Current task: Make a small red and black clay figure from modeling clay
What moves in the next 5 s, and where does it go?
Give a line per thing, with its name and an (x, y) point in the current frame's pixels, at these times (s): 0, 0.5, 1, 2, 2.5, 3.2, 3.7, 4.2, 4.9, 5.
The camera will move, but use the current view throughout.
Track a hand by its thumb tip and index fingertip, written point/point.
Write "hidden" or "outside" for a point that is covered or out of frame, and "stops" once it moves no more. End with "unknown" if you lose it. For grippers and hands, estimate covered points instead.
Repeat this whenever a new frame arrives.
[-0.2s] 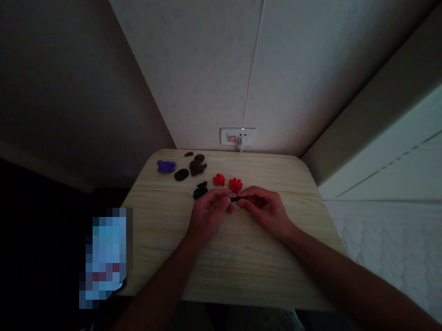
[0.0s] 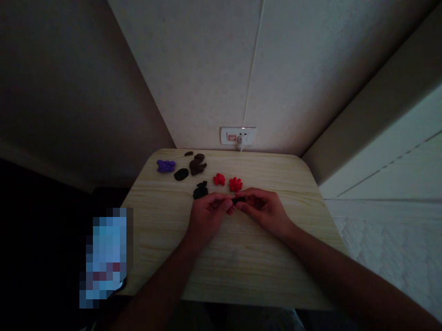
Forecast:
left hand: (233, 200)/(233, 200) (238, 203)/(236, 198) (238, 207)/(235, 203) (241, 209)/(228, 203) (242, 210)/(229, 207) (238, 206)/(232, 200) (237, 214)/(241, 203) (232, 203)/(236, 197) (239, 205)/(239, 204) (239, 205)/(239, 204)
right hand: (236, 205)/(234, 197) (239, 205)/(237, 196) (238, 209)/(238, 202) (239, 211)/(238, 205) (240, 214)/(240, 207) (241, 204)/(239, 196) (243, 203)/(239, 203) (246, 203)/(242, 200) (243, 207)/(236, 202) (242, 207)/(236, 202)

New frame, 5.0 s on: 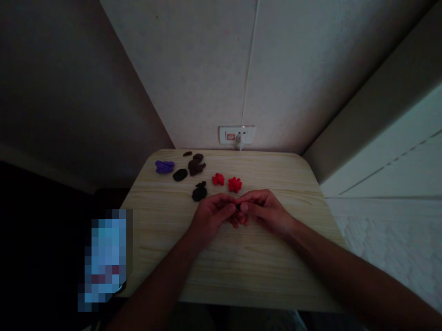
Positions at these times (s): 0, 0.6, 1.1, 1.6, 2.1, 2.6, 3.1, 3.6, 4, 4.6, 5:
small black clay piece: (238, 207) (238, 207) (238, 203) (237, 202) (238, 199) (236, 200) (235, 198) (237, 198) (236, 200) (237, 205) (239, 205)

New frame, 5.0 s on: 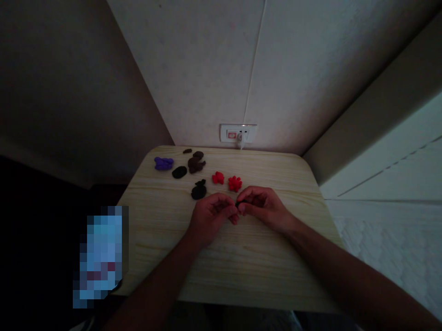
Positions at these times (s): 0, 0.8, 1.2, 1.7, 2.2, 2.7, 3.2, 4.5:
small black clay piece: (239, 204) (238, 208) (238, 206) (239, 204) (238, 203) (237, 204) (235, 203) (234, 196)
left hand: (240, 207)/(235, 208) (239, 208)/(239, 211) (238, 206)/(236, 205) (236, 204)/(235, 201) (236, 205)/(234, 201) (238, 206)/(234, 202) (237, 199)/(233, 204) (233, 199)/(230, 192)

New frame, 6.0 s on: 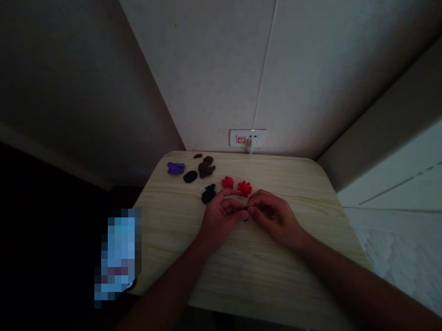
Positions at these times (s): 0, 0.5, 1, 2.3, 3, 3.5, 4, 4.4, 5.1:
left hand: (252, 214)/(241, 194) (248, 208)/(245, 205) (247, 214)/(247, 212) (246, 209)/(248, 207) (247, 211)/(247, 210) (247, 209)/(246, 208) (249, 211)/(248, 208) (247, 204)/(245, 203) (243, 203)/(244, 204)

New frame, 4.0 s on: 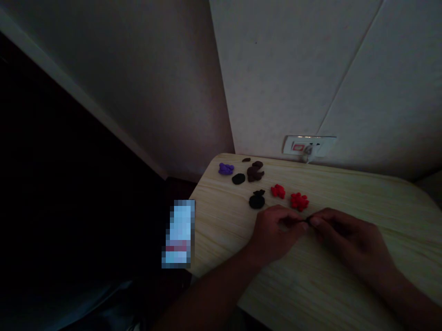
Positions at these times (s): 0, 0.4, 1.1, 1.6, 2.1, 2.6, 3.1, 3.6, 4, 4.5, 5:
small black clay piece: (308, 220) (306, 216) (300, 215) (304, 212) (303, 214) (305, 211) (304, 210) (308, 212) (309, 212) (303, 221) (304, 222)
left hand: (308, 226)/(307, 224) (307, 218)/(302, 217) (301, 216)/(301, 217) (307, 223)/(303, 223) (305, 218)/(300, 226) (308, 221)/(303, 218) (306, 219)/(301, 218) (308, 221)/(299, 212) (312, 227)/(302, 218) (305, 218)/(301, 216) (305, 218)/(299, 214)
right hand: (309, 221)/(311, 226) (304, 225)/(306, 226) (304, 218)/(304, 228) (305, 218)/(305, 226) (302, 226)/(303, 229) (308, 223)/(305, 230) (309, 222)/(307, 230) (307, 221)/(309, 225) (312, 219)/(312, 227) (303, 228)/(305, 232) (307, 221)/(302, 220)

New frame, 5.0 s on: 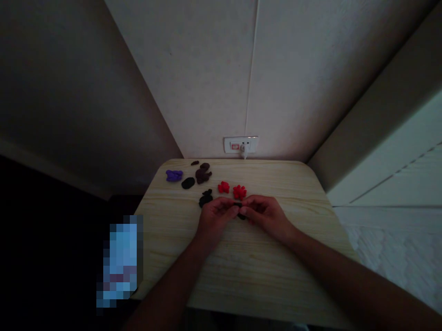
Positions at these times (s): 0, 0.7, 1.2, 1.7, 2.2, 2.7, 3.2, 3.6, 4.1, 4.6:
right hand: (239, 209)/(240, 209) (241, 207)/(240, 206) (242, 213)/(237, 207) (240, 212)/(239, 204) (244, 208)/(240, 207) (245, 205)/(240, 206) (240, 208)/(242, 207) (241, 208)/(239, 211) (235, 224)/(232, 217) (240, 217)/(241, 213)

